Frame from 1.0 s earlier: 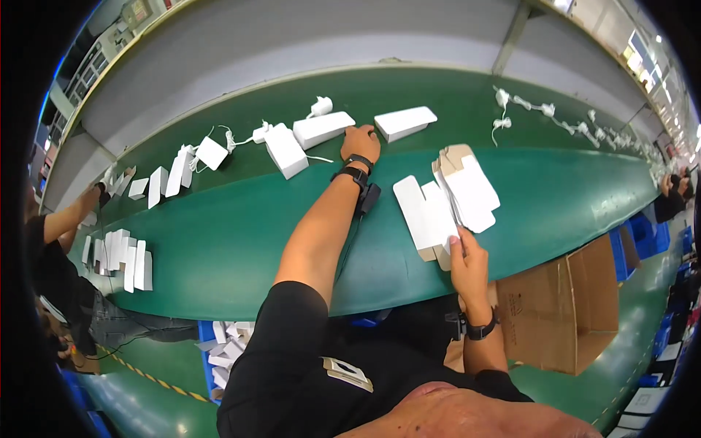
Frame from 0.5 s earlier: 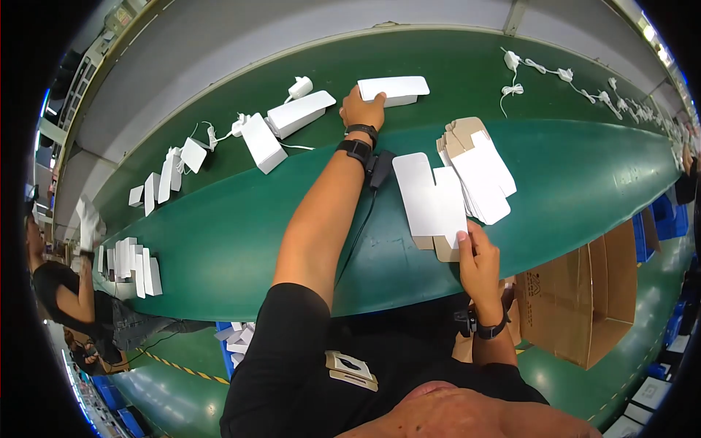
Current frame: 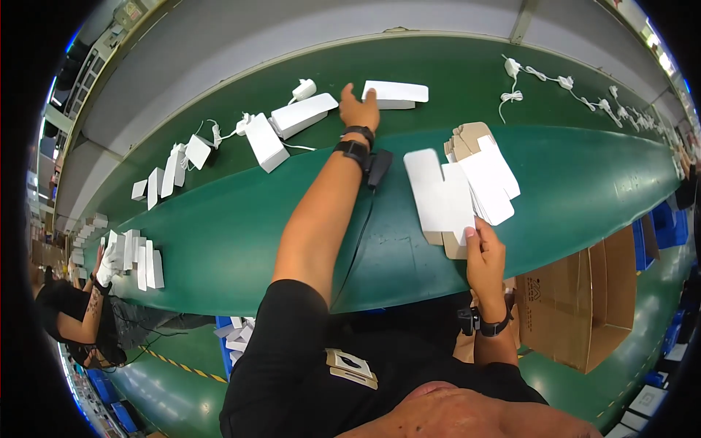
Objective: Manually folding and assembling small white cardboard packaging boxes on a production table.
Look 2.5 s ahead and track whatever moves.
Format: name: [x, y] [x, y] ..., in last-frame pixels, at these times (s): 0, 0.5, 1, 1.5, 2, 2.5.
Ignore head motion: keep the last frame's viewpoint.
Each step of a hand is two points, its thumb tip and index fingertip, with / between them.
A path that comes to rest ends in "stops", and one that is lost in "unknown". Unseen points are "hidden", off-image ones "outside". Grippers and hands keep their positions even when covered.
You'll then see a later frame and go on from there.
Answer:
white carton blank with brown flaps: [441, 203] [379, 218] [391, 283] [402, 283] [414, 295] [425, 294]
left hand: [375, 92]/[354, 83] [371, 239]/[394, 176] [382, 280]/[388, 217] [394, 273]/[392, 249] [408, 280]/[386, 242] [419, 287]/[408, 259]
right hand: [474, 228]/[472, 217] [402, 259]/[409, 228] [428, 270]/[427, 238] [428, 270]/[428, 230] [436, 276]/[426, 262] [447, 279]/[436, 267]

